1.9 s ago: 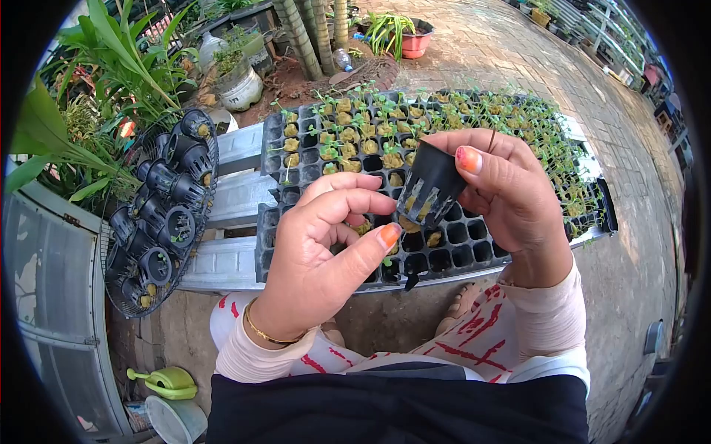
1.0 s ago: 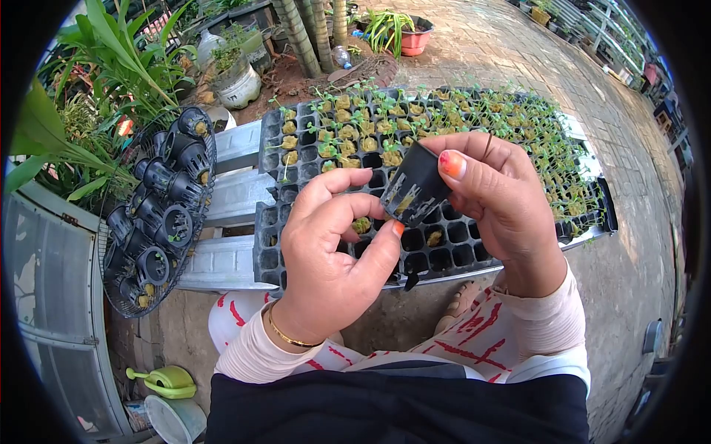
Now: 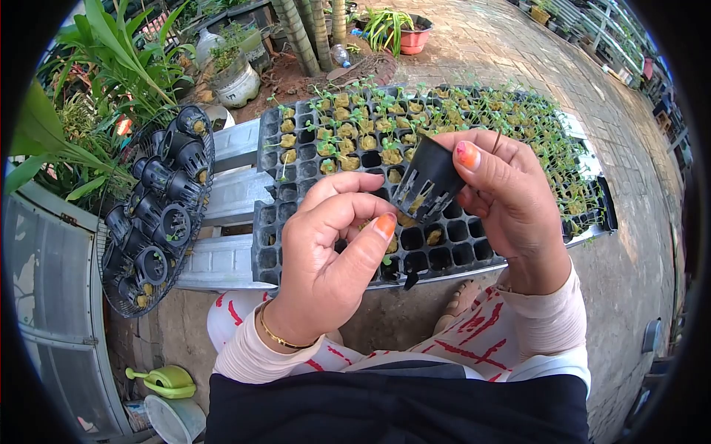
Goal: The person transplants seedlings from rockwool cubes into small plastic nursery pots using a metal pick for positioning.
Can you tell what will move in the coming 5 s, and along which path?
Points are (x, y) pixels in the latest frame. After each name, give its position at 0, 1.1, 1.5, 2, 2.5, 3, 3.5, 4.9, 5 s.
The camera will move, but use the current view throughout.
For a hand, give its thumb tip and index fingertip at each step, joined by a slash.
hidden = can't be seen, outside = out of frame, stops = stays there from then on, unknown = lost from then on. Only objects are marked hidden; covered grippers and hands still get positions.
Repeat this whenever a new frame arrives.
black slotted net pot with seedling: (428, 180) (429, 181) (444, 176) (454, 179) (476, 173) (473, 189) (478, 188) (237, 203) (195, 197)
thin metal pick: (494, 145) (501, 147) (512, 144) (520, 150) (538, 147) (541, 158) (543, 164) (279, 151) (216, 134)
left hand: (384, 223)/(388, 209) (383, 224)/(385, 204) (389, 231)/(395, 218) (417, 244)/(417, 231) (418, 246)/(417, 234) (429, 241)/(423, 212) (439, 236)/(434, 213) (262, 248)/(226, 189) (211, 245)/(176, 195)
right hand: (456, 144)/(435, 151) (460, 154)/(439, 152) (478, 143)/(451, 146) (488, 148)/(463, 150) (509, 143)/(483, 144) (510, 176)/(478, 151) (512, 177)/(481, 155) (220, 228)/(244, 155) (179, 216)/(202, 155)

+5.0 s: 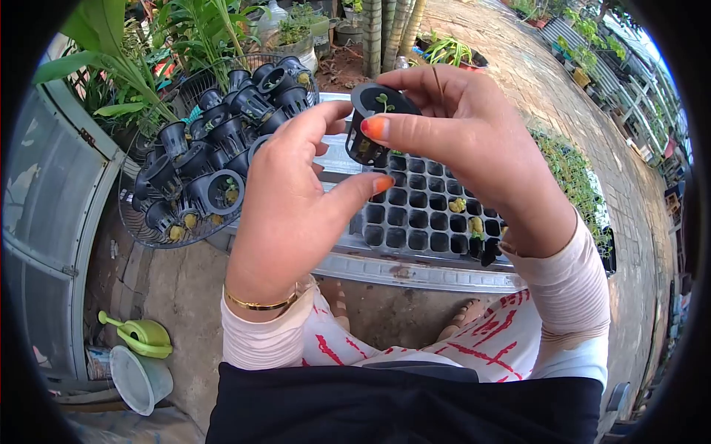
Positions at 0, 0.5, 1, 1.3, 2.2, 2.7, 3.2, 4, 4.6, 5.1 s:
black slotted net pot with seedling: (378, 124) (205, 79) (225, 86) (228, 91) hidden hidden hidden hidden hidden hidden
thin metal pick: (439, 85) (221, 41) hidden hidden (601, 175) (629, 219) (635, 225) (629, 222) (624, 195) (624, 185)
left hand: (377, 174)/(348, 114) (165, 130)/(167, 127) (159, 130)/(161, 128) (171, 119)/(170, 117) (481, 179)/(477, 156) (519, 233)/(527, 205) (529, 252)/(535, 224) (537, 240)/(537, 211) (505, 188)/(492, 151) (451, 164)/(437, 134)
right hand: (375, 131)/(383, 94) (194, 82)/(223, 68) (205, 78)/(228, 62) (216, 81)/(240, 68) (601, 158)/(581, 160) (638, 217)/(630, 212) (642, 223)/(635, 220) (635, 219)/(628, 215) (630, 193)/(622, 189) (630, 185)/(625, 178)

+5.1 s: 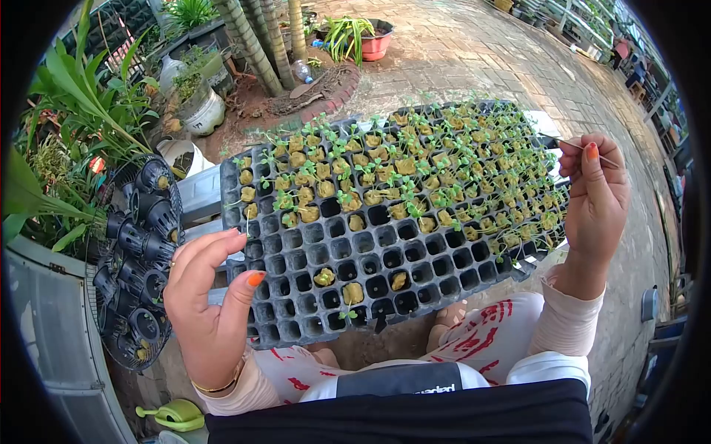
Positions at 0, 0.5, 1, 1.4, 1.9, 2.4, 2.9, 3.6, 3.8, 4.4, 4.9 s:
thin metal pick: (584, 150) (540, 202) (532, 205) (523, 211) (525, 218) (515, 222) (510, 223) (590, 160) (611, 166) (585, 168) (541, 177)
left hand: (263, 274)/(238, 243) (283, 269)/(263, 237) (297, 270)/(280, 236) (298, 274)/(280, 243) (297, 281)/(279, 249) (297, 284)/(280, 252) (299, 283)/(282, 250) (299, 266)/(280, 236) (290, 260)/(268, 232) (286, 265)/(268, 234) (261, 282)/(244, 251)
right hand: (593, 148)/(583, 137) (541, 206)/(546, 190) (525, 204)/(530, 191) (520, 208)/(523, 196) (521, 213)/(525, 197) (511, 220)/(514, 207) (507, 220)/(510, 205) (599, 159)/(595, 151) (614, 163)/(609, 157) (594, 161)/(582, 156) (546, 177)/(527, 169)

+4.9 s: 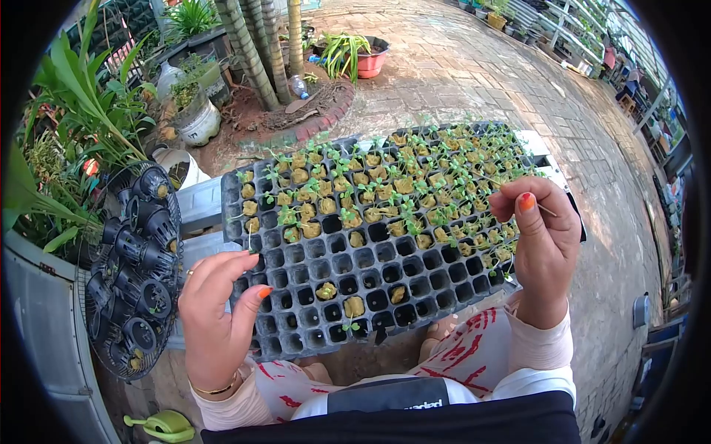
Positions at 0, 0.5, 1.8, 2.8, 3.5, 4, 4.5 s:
thin metal pick: (519, 196) (441, 216) (384, 233) (364, 254) (354, 268) (429, 238) (435, 244)
left hand: (265, 289)/(251, 261) (277, 304)/(262, 275) (291, 292)/(281, 262) (265, 278)/(254, 255) (236, 272)/(225, 260) (235, 267)/(225, 253) (238, 258)/(230, 243)
right hand: (523, 197)/(507, 190) (443, 223)/(432, 212) (403, 265)/(380, 235) (385, 280)/(365, 261) (372, 294)/(357, 280) (428, 253)/(432, 236) (436, 263)/(442, 244)

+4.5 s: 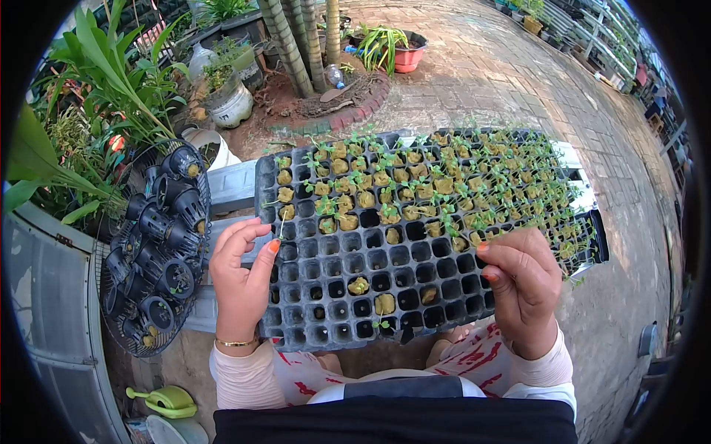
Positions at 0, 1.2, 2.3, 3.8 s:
thin metal pick: (480, 249) (434, 272) (438, 269) (419, 280)
right hand: (479, 268)/(486, 249) (449, 302)/(438, 285) (451, 302)/(440, 282) (434, 306)/(422, 292)

